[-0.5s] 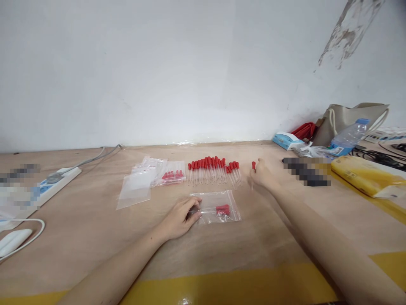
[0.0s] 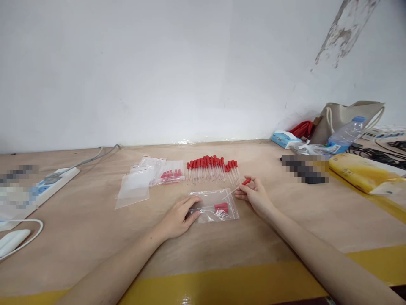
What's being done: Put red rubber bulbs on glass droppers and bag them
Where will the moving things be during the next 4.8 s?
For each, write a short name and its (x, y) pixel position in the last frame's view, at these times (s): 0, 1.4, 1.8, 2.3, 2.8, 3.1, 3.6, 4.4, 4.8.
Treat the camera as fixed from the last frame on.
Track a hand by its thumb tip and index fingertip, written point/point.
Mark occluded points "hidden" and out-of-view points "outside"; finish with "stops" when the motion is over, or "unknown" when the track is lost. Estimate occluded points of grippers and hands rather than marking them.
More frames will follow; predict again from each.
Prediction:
clear zip bag: (214, 206) (245, 180) (259, 171) (255, 172) stops
clear zip bag: (133, 190) (133, 190) (133, 184) (145, 176) (212, 204) stops
glass dropper with red bulb: hidden hidden hidden (238, 172) (238, 172) (241, 166) (238, 185) (242, 181) (243, 185)
left hand: (199, 212)/(204, 202) (172, 187)/(171, 180) (143, 185)/(129, 184) (144, 181)/(148, 176) (199, 213)/(206, 203) (199, 217)/(207, 204) (201, 217)/(206, 198) stops
right hand: (239, 184)/(244, 177) (259, 172)/(255, 170) (269, 168)/(265, 165) (266, 173)/(271, 167) (235, 169)/(238, 166) (237, 164)/(239, 161) (241, 180)/(247, 175) (253, 173)/(252, 176) (253, 173)/(252, 177)

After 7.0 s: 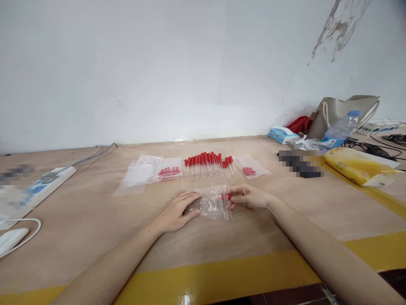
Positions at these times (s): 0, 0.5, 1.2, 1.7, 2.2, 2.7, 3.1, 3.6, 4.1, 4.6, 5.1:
glass dropper with red bulb: hidden (233, 168) (233, 167) (235, 161) (239, 181) (235, 184) (223, 194) (211, 197) (211, 197) (211, 197) hidden
glass dropper with red bulb: hidden hidden hidden hidden hidden hidden (232, 168) (232, 168) (236, 173) (240, 181) (233, 187)
right hand: (230, 199)/(221, 197) (226, 196)/(227, 196) (232, 168)/(231, 167) (233, 162)/(239, 152) (236, 180)/(245, 169) (239, 181)/(244, 178) (228, 197)/(229, 192) (237, 174)/(237, 173) unknown

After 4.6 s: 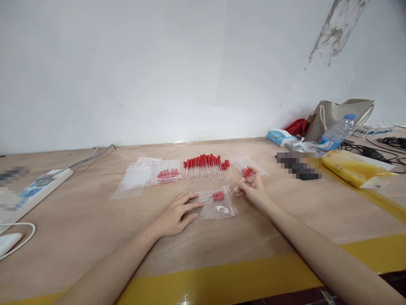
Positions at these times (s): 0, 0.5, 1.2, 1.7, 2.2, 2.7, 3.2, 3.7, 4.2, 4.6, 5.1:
glass dropper with red bulb: (240, 183) (233, 189) (213, 204) (211, 203) (211, 203) (211, 203) hidden hidden hidden hidden hidden
glass dropper with red bulb: hidden (229, 171) (229, 171) (230, 171) (236, 168) (237, 186) (232, 190) (218, 201) (213, 202) stops
left hand: (195, 214)/(204, 205) (196, 215)/(204, 204) (197, 214)/(203, 199) (196, 216)/(205, 208) (196, 215)/(205, 208) (195, 214)/(204, 205) (195, 212)/(202, 199) (196, 212)/(201, 196) (197, 212)/(201, 197) (195, 212)/(200, 197) (195, 213)/(205, 208)
right hand: (238, 184)/(246, 168) (237, 185)/(242, 180) (230, 202)/(223, 197) (226, 172)/(228, 169) (233, 169)/(232, 160) (236, 183)/(241, 174) (236, 187)/(239, 186) (227, 203)/(225, 194) (224, 201)/(224, 201) (226, 195)/(230, 197) (225, 170)/(228, 167)

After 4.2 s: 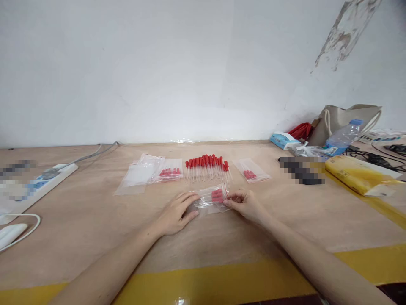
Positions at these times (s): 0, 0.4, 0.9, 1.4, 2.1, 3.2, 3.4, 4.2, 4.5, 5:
clear zip bag: (209, 200) (210, 201) (212, 201) (212, 202) (212, 199) (209, 199) (210, 198) (214, 206) (237, 168) (253, 173)
glass dropper with red bulb: (228, 171) (228, 171) (228, 171) (231, 170) (237, 192) (214, 204) (212, 203) hidden hidden hidden
left hand: (197, 212)/(203, 197) (196, 212)/(202, 197) (195, 213)/(206, 208) (195, 213)/(206, 207) (195, 212)/(206, 206) (196, 211)/(205, 201) (196, 211)/(204, 201) (195, 215)/(205, 199) (194, 210)/(195, 184) (195, 211)/(199, 188)
right hand: (225, 202)/(225, 202) (227, 196)/(231, 198) (227, 171)/(230, 168) (229, 172)/(238, 156) (237, 187)/(245, 181) (224, 203)/(229, 205) (225, 198)/(230, 201) (222, 198)/(228, 201) (252, 169)/(252, 171) (257, 172)/(262, 177)

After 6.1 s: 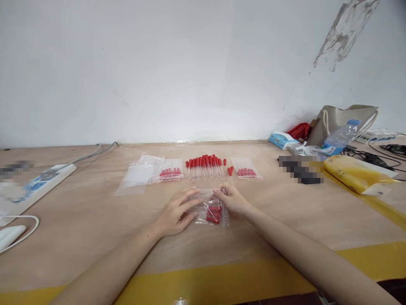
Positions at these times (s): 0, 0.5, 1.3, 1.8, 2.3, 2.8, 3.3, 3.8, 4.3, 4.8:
glass dropper with red bulb: (232, 179) (235, 177) (219, 195) (207, 199) hidden hidden hidden hidden hidden hidden
glass dropper with red bulb: (229, 177) (229, 177) (229, 177) (229, 177) (230, 177) (238, 182) (216, 194) (204, 196) hidden hidden
right hand: (213, 189)/(219, 193) (229, 171)/(232, 163) (225, 196)/(227, 193) (226, 190)/(225, 190) (226, 173)/(228, 165) (237, 177)/(244, 172) (222, 194)/(223, 192) (216, 193)/(217, 193) (221, 195)/(214, 191) (216, 192)/(217, 197)

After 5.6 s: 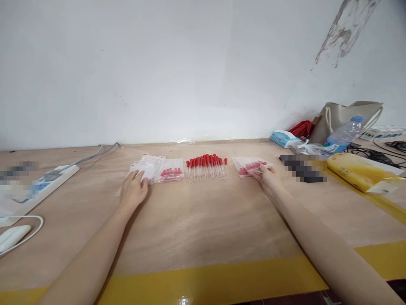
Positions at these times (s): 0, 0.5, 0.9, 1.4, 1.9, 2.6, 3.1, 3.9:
clear zip bag: (132, 180) (145, 172) (208, 202) stops
glass dropper with red bulb: (226, 169) (226, 169) (225, 168) (236, 169) (236, 182) (221, 198) (219, 197) (209, 204)
left hand: (149, 178)/(148, 175) (145, 173)/(148, 170) (197, 223)/(203, 201) unknown

